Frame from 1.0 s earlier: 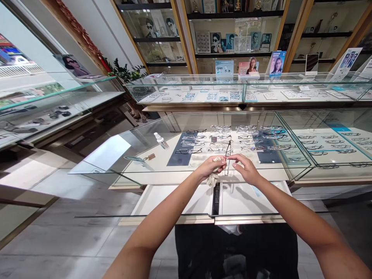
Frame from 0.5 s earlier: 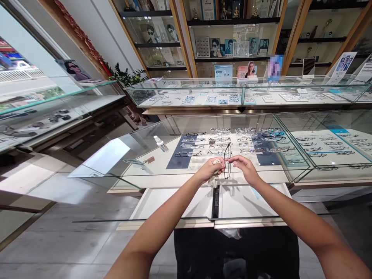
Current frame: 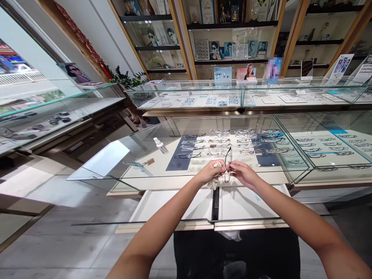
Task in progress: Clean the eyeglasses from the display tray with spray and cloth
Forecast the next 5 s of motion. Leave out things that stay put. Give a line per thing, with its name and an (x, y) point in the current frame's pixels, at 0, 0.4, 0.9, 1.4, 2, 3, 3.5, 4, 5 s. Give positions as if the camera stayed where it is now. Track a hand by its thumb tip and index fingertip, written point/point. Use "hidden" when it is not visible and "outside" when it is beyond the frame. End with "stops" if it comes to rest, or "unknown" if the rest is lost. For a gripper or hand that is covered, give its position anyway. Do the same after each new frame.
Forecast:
black thin-framed eyeglasses: (228, 165) (227, 162) (225, 159) (244, 152) (249, 149) (247, 151) (246, 151) (245, 152) (238, 159)
beige cleaning cloth: (214, 180) (211, 174) (210, 174) (198, 167) (144, 155) (145, 153) (151, 157) (156, 161) (156, 161)
small white spray bottle: (160, 146) (160, 146) (160, 146) (160, 146) (160, 146) (160, 146) (160, 145) (162, 144) (205, 154)
left hand: (228, 169)/(222, 169) (222, 161)/(216, 161) (217, 154)/(212, 156) (204, 147)/(199, 149) (154, 144)/(155, 147) (156, 144)/(156, 146) (168, 142)/(160, 141) (168, 140)/(168, 142) (216, 156)/(210, 158)
right hand: (229, 164)/(229, 167) (234, 158)/(234, 160) (234, 158)/(235, 159) (242, 153)/(243, 154) (246, 151)/(247, 152) (245, 152)/(246, 153) (244, 152)/(244, 153) (244, 152)/(243, 153) (235, 161)/(237, 164)

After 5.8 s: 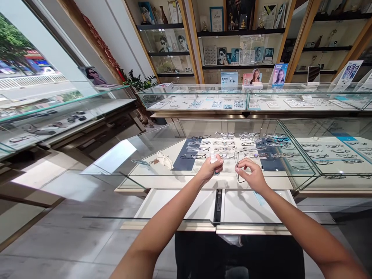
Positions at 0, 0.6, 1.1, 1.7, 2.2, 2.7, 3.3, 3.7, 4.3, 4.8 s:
black thin-framed eyeglasses: (239, 167) (238, 167) (235, 172) (237, 169) (239, 166) (241, 163) (244, 161) (244, 163) (245, 163) (246, 160)
beige cleaning cloth: (164, 160) (164, 160) (164, 160) (164, 160) (164, 160) (164, 160) (164, 160) (156, 155) (145, 150) (194, 151)
small white spray bottle: (214, 161) (220, 163) (222, 166) (224, 168) (224, 168) (213, 155) (171, 143) (174, 145) stops
left hand: (225, 160)/(216, 163) (218, 154)/(222, 164) (229, 163)/(224, 169) (232, 165)/(226, 170) (233, 167)/(227, 170) (218, 155)/(215, 156) (177, 147)/(173, 142) (176, 147)/(172, 144) (153, 148)/(150, 145) (192, 138)/(193, 139)
right hand: (234, 167)/(237, 171) (234, 166)/(238, 171) (230, 174)/(235, 176) (233, 170)/(237, 173) (237, 167)/(238, 170) (240, 163)/(242, 167) (243, 162)/(245, 165) (243, 163)/(245, 166) (243, 162)/(245, 165) (246, 160)/(247, 162)

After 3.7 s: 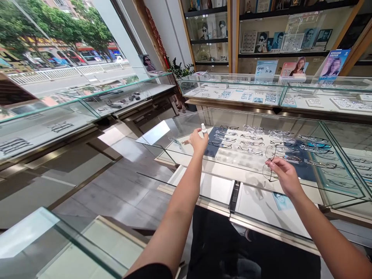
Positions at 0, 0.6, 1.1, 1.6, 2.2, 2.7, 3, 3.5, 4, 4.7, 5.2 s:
black thin-framed eyeglasses: (270, 163) (271, 162) (274, 160) (265, 164) (264, 167) (263, 168) (262, 168) (266, 166) (265, 167) (267, 162) (269, 160)
beige cleaning cloth: (192, 137) (186, 131) (241, 140) (261, 165) (257, 175) (260, 173) (259, 173) (263, 175) (265, 176) (259, 181) (272, 189)
left hand: (204, 133)/(201, 130) (186, 131)/(184, 128) (221, 128)/(221, 129) (248, 151)/(244, 152) (253, 164)/(247, 163) (252, 157)/(244, 158) (251, 156)/(244, 157) (254, 164)/(245, 168) (254, 164)/(247, 166) (254, 167)/(246, 168) (261, 174)/(253, 171)
right hand: (270, 162)/(270, 165) (270, 162)/(270, 165) (274, 160)/(273, 163) (264, 164)/(264, 167) (262, 168)/(263, 171) (262, 169)/(261, 172) (261, 169)/(261, 172) (266, 166)/(264, 169) (263, 167)/(263, 170) (265, 161)/(265, 165) (268, 161)/(267, 165)

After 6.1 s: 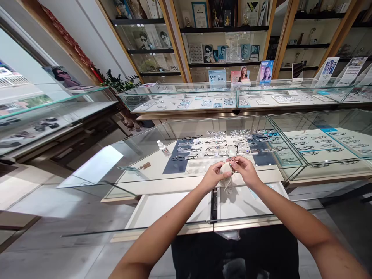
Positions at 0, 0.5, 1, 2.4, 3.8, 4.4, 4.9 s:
black thin-framed eyeglasses: (232, 159) (233, 128) (238, 118) (241, 126) (236, 145) (240, 148) (240, 144)
beige cleaning cloth: (227, 176) (232, 157) (236, 158) (235, 160) (228, 165) (229, 156) (230, 152)
left hand: (232, 173)/(227, 170) (236, 149)/(232, 135) (237, 129)/(243, 132) (235, 130)/(242, 140) (234, 133)/(227, 143) (240, 145)/(229, 142) (235, 141)/(231, 137)
right hand: (231, 162)/(232, 165) (233, 134)/(232, 137) (239, 116)/(238, 125) (240, 130)/(238, 134) (233, 152)/(235, 159) (237, 151)/(239, 158) (240, 147)/(243, 154)

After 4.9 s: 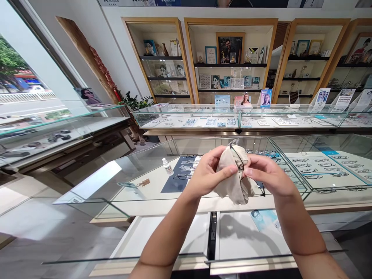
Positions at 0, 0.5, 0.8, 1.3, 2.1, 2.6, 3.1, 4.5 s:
black thin-framed eyeglasses: (244, 167) (240, 164) (245, 156) (243, 155) (239, 169) (242, 170) (226, 150) (238, 146)
beige cleaning cloth: (233, 174) (226, 172) (239, 169) (238, 181) (243, 189) (245, 171) (275, 160) (268, 160)
left hand: (238, 164)/(234, 159) (221, 145)/(224, 160) (238, 155)/(229, 162) (241, 161)/(232, 161) (237, 175)/(234, 148) (237, 177)/(230, 157) (224, 160)/(203, 142) (225, 154)/(210, 139)
right hand: (243, 171)/(246, 177) (239, 166)/(242, 172) (251, 157)/(249, 162) (247, 156)/(245, 162) (242, 169)/(247, 174) (252, 148)/(252, 155) (273, 147)/(273, 141) (245, 157)/(256, 145)

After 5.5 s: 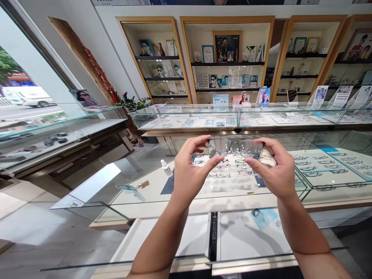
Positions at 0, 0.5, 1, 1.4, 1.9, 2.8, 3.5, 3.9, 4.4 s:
black thin-framed eyeglasses: (234, 147) (233, 147) (231, 147) (234, 147) (236, 151) (236, 153) (231, 151) (229, 152) (247, 169)
beige cleaning cloth: (267, 157) (265, 157) (263, 156) (265, 169) (265, 167) (260, 167) (260, 169) (259, 171) (256, 170)
left hand: (224, 155)/(211, 137) (224, 156)/(208, 139) (224, 156)/(208, 138) (225, 159)/(208, 139) (226, 162)/(209, 140) (226, 162)/(210, 139) (220, 161)/(203, 135) (212, 160)/(200, 134) (225, 157)/(233, 152)
right hand: (242, 158)/(252, 142) (242, 156)/(249, 137) (243, 154)/(249, 136) (261, 141)/(256, 145) (265, 140)/(256, 152) (269, 142)/(255, 154) (259, 143)/(258, 155) (262, 142)/(255, 154) (238, 174)/(233, 158)

